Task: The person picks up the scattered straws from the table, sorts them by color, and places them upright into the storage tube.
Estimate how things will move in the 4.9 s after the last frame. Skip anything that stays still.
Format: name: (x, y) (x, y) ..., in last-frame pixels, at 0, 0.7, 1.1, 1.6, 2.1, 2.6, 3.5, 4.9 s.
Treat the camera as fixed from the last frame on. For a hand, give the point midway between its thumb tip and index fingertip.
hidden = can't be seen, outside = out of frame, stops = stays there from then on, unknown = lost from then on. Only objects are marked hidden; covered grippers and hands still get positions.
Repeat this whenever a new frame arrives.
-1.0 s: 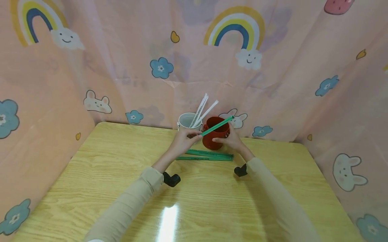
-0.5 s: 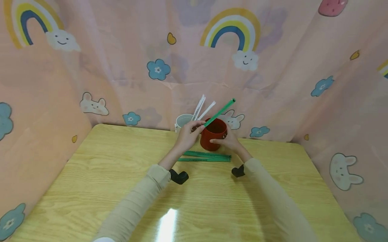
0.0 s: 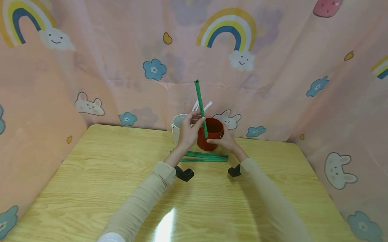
green wrapped straw: (202, 110) (211, 113) (217, 117) (222, 131) stops
left hand: (209, 115) (216, 117) (218, 121) (212, 125) (209, 141) (204, 154) (202, 160) (195, 156)

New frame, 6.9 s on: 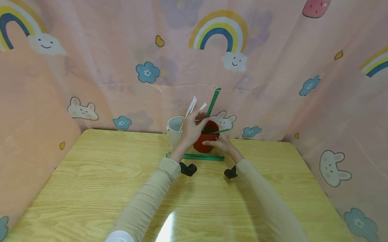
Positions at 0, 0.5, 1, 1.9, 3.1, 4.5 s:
green wrapped straw: (210, 111) (218, 121) (222, 130) stops
green wrapped straw: (196, 158) (196, 158) (196, 158) (196, 158) (194, 160) (187, 163)
left hand: (214, 116) (218, 126) (219, 130) (210, 139) (200, 158) (193, 162)

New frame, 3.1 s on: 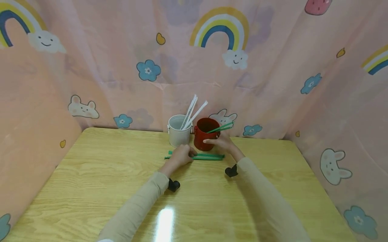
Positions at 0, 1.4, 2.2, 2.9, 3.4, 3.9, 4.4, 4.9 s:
green wrapped straw: (195, 158) (188, 161) (186, 147) (192, 134) (195, 120) (198, 106) (202, 102) (209, 112)
left hand: (200, 157) (194, 160) (191, 148) (196, 136) (199, 123) (204, 110) (209, 107) (214, 114)

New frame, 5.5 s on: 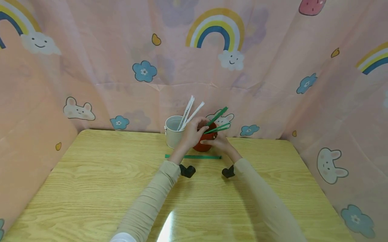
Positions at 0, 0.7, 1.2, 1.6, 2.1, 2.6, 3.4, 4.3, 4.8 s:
green wrapped straw: (213, 120) (218, 128) (218, 128) (218, 128) (218, 128) (218, 128) hidden hidden hidden
green wrapped straw: (193, 157) (193, 157) (193, 157) (193, 157) (193, 157) (193, 157) (193, 159) (188, 160) (185, 163)
left hand: (215, 125) (216, 127) (211, 135) (205, 140) (201, 147) (200, 152) (198, 156) (194, 160) (193, 161)

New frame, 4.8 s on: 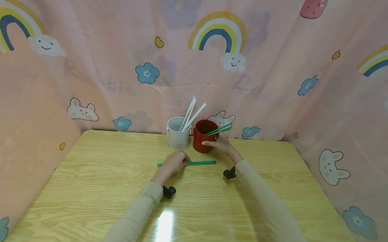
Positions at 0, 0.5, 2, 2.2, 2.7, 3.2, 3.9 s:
green wrapped straw: (187, 163) (183, 155) (201, 107) (205, 105) (210, 117) (213, 129) (217, 129)
left hand: (194, 162) (188, 155) (206, 111) (209, 110) (214, 120) (214, 127) (194, 131)

